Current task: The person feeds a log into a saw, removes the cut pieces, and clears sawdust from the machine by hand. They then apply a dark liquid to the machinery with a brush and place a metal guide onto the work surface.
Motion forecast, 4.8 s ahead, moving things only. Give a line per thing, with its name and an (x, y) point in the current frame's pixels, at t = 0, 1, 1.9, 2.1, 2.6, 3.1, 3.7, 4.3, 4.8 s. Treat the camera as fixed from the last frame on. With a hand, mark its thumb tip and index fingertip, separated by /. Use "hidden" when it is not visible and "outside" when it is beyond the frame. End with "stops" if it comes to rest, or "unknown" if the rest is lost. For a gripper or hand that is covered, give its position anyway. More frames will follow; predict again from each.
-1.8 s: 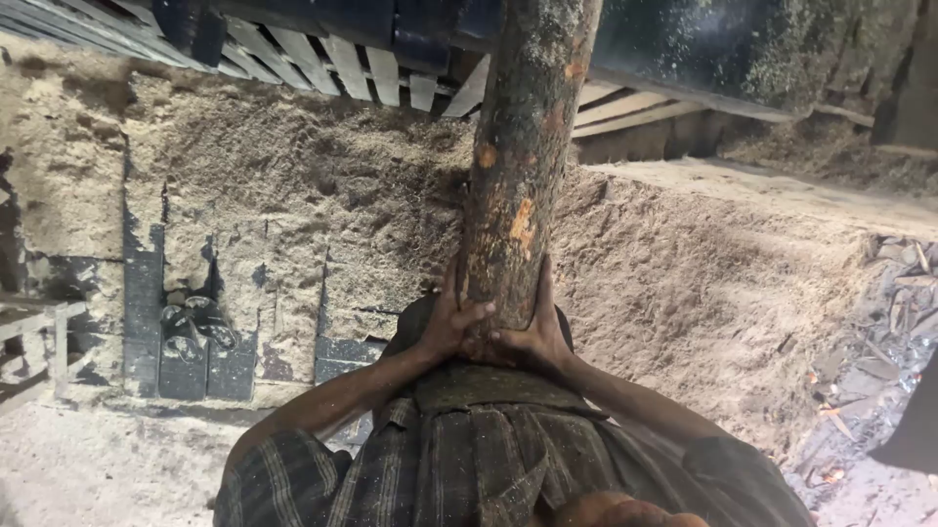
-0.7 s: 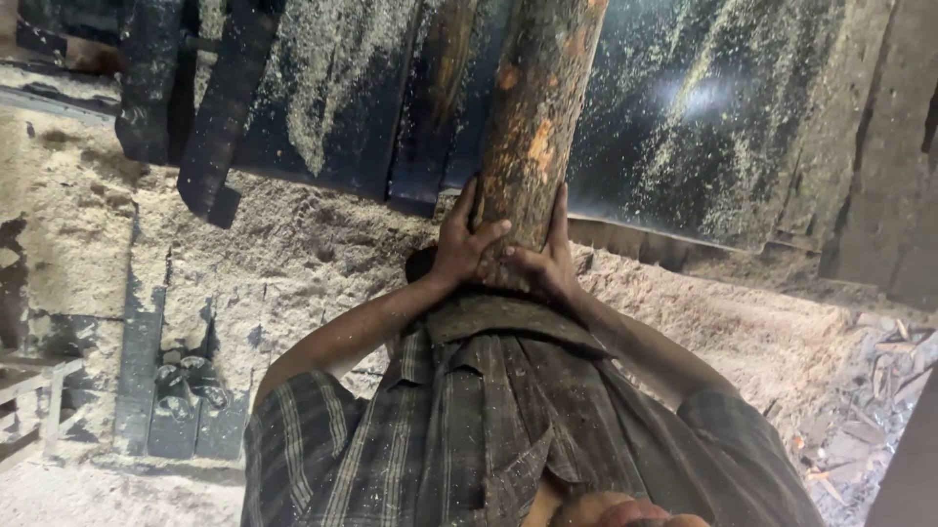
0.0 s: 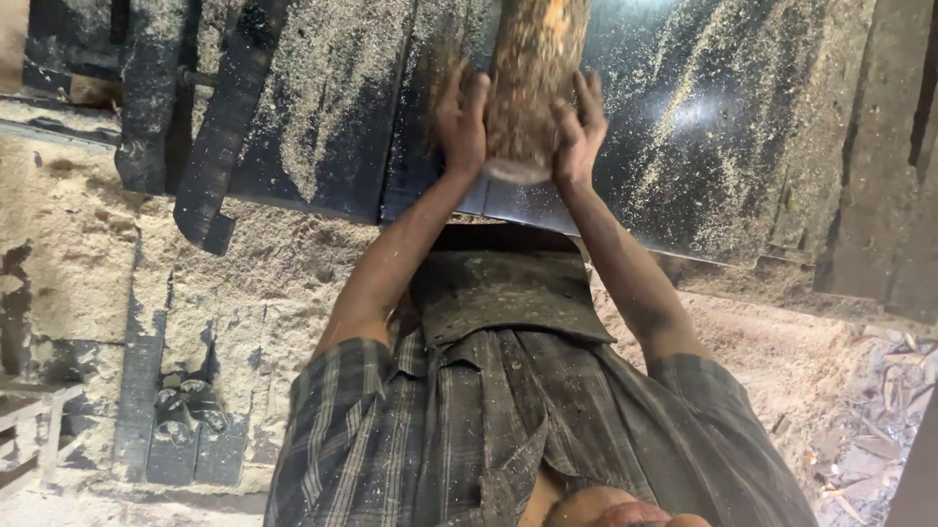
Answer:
brown log with orange bark patches: (535, 81) (664, 173) (664, 173) (664, 173) (664, 173) (664, 173) (660, 142) (494, 264) (473, 267)
narrow bark-covered wood slab: hidden hidden (595, 124) (565, 155) (451, 266) (456, 195) (485, 31) hidden hidden
left hand: (492, 85)/(470, 67) (412, 89)/(387, 57) (457, 232)/(417, 193) (507, 284)/(465, 237) (437, 448)/(412, 382) (438, 330)/(425, 301) (495, 188)/(474, 136) (427, 364)/(463, 369) (412, 370)/(448, 371)
right hand: (558, 104)/(582, 70) (731, 5)/(737, 9) (546, 195)/(611, 125) (529, 218)/(574, 172) (446, 425)/(470, 345) (457, 304)/(472, 235) (631, 168)/(698, 96) (451, 368)/(507, 297) (434, 371)/(491, 294)

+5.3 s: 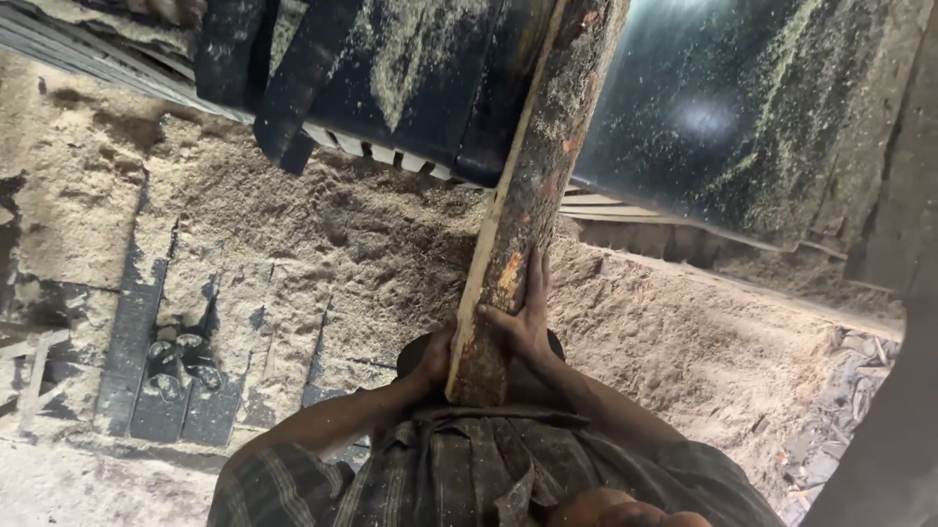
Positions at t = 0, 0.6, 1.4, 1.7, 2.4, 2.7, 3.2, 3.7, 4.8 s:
brown log with orange bark patches: (531, 198) (532, 115) (546, 89) (552, 75) outside hidden hidden hidden hidden
gray log with pale mottled bark: hidden hidden hidden hidden hidden (922, 274) (909, 316) (891, 323) (744, 239)
left hand: (449, 315)/(483, 325) (440, 218)/(478, 225) (495, 177)/(486, 145) (502, 148)/(491, 120) outside outside (444, 148)/(429, 102) (546, 254)/(547, 232) (630, 327)/(633, 278)
right hand: (483, 312)/(543, 251) (489, 198)/(560, 148) (488, 201)/(523, 168) (503, 180)/(543, 155) (566, 152)/(611, 122) (601, 170)/(646, 147) (892, 351)/(932, 384) (792, 394)/(808, 408) (655, 287)/(700, 275)

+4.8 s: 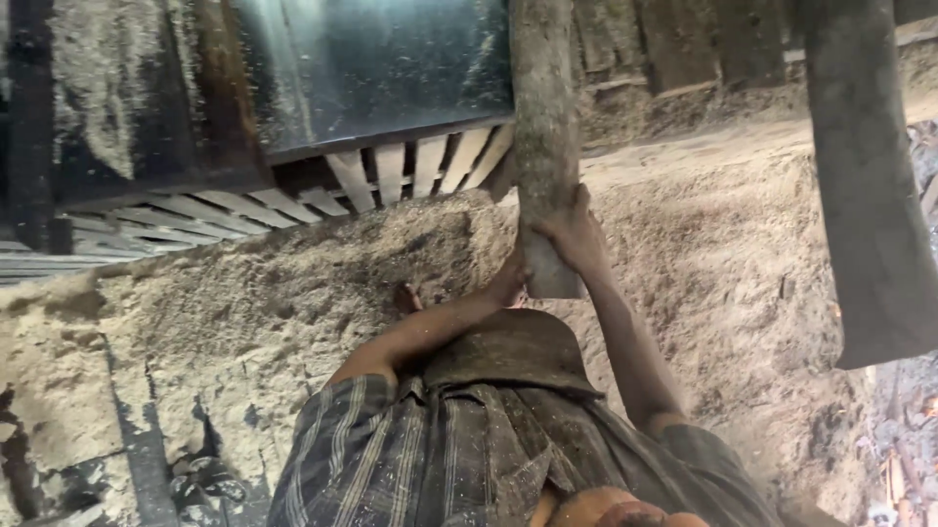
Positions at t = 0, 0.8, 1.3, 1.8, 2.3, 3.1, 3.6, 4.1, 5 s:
gray log with pale mottled bark: (547, 146) (463, 143) (380, 203) (369, 285) (369, 294) (367, 290) (359, 272) (352, 246) (349, 165)
left hand: (534, 271)/(524, 224) (460, 266)/(446, 209) (397, 307)/(421, 296) (402, 439)/(415, 410) (408, 441)/(415, 416) (399, 443)/(410, 415) (390, 420)/(401, 394) (382, 387)/(395, 364) (383, 307)/(393, 286)
right hand: (531, 224)/(577, 194) (468, 200)/(487, 182) (389, 280)/(428, 233) (374, 423)/(429, 345) (369, 424)/(433, 343) (362, 430)/(425, 343) (355, 410)/(418, 325) (348, 375)/(411, 291) (337, 292)/(392, 213)

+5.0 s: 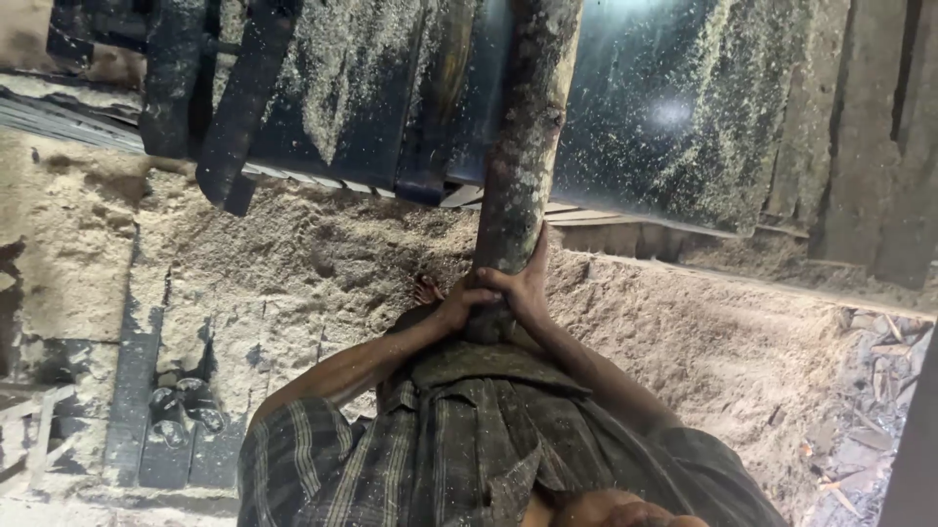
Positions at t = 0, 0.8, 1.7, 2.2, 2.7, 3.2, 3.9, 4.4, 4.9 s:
gray log with pale mottled bark: (523, 161) (534, 98) outside outside outside (652, 197) (559, 308) (526, 364) (520, 413)
left hand: (490, 299)/(501, 282) (519, 221)/(493, 198) (493, 101)/(467, 69) (300, 104)/(243, 76) (320, 159)/(291, 130) (543, 219)/(530, 183) (524, 374)/(554, 387) (502, 497)/(496, 456) outside
right hand: (482, 275)/(550, 220) (505, 155)/(570, 102) outside (680, 13)/(703, 7) (736, 204)/(738, 199) (653, 246)/(663, 223) (552, 399)/(618, 346) (496, 481)/(565, 409) outside/(552, 488)

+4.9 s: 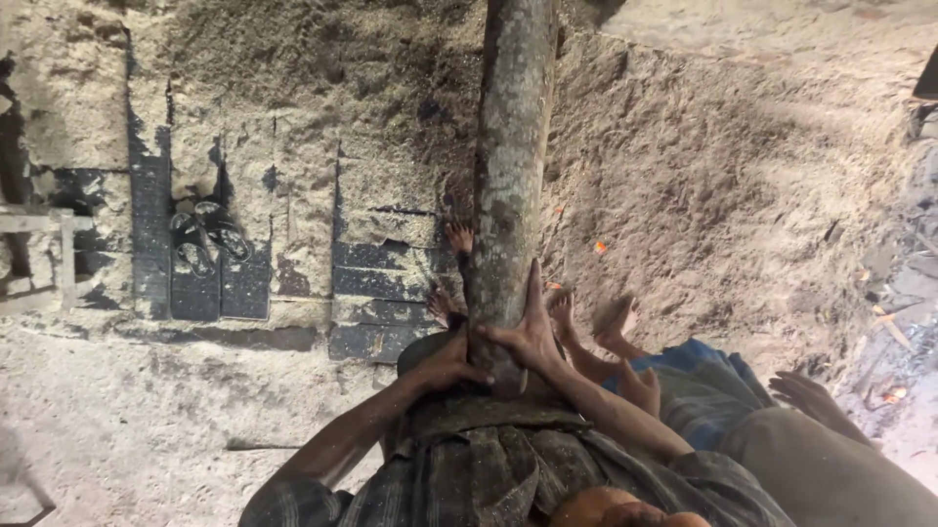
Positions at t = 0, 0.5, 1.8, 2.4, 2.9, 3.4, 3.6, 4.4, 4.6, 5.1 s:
gray log with pale mottled bark: (510, 190) (512, 202) (497, 144) (510, 92) (533, 3) outside outside outside outside outside
left hand: (489, 383)/(487, 315) (492, 405)/(490, 334) (471, 358)/(483, 296) (477, 308)/(486, 253) (495, 253)/(496, 193) (516, 167)/(496, 127) (518, 125)/(498, 100) outside outside (534, 71)/(531, 53)
right hand: (483, 332)/(543, 260) (482, 351)/(546, 279) (462, 320)/(526, 243) (471, 266)/(538, 191) (485, 211)/(558, 127) (501, 121)/(579, 23) (506, 77)/outside outside outside outside

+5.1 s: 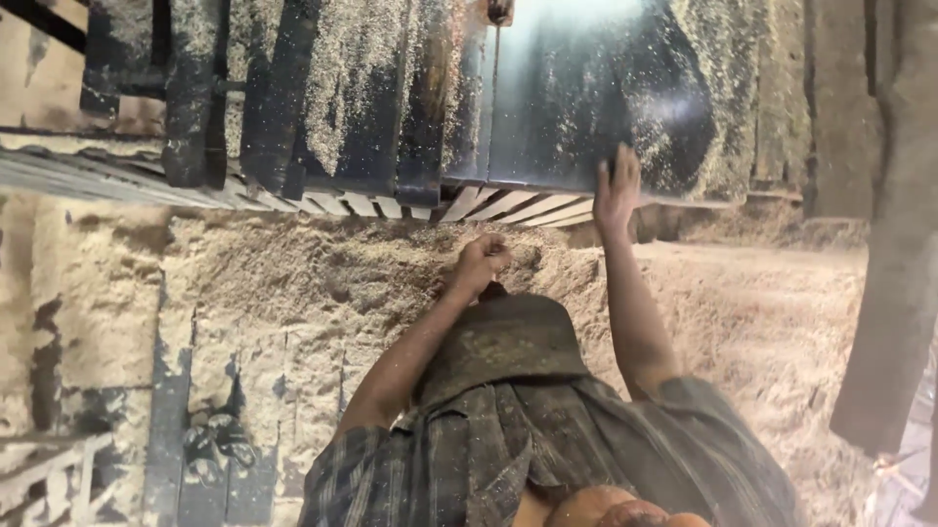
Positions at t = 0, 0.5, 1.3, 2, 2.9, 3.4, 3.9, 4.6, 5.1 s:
gray log with pale mottled bark: (553, 45) (599, 64) (494, 275) (446, 353) (460, 374) (460, 349) (469, 316) (476, 238) (453, 169)
left hand: (510, 254)/(506, 241) (540, 164)/(539, 174) (466, 398)/(468, 380) (451, 521)/(427, 468) outside/(450, 492) outside/(449, 466) (481, 493)/(455, 433) (477, 416)/(455, 366) (432, 352)/(421, 298)
right hand: (601, 163)/(620, 141) (559, 348)/(561, 346) (495, 227)/(529, 198) (434, 337)/(488, 284) (450, 376)/(506, 315) (450, 353)/(507, 293) (457, 314)/(506, 258) (487, 401)/(486, 379) (461, 290)/(463, 292)

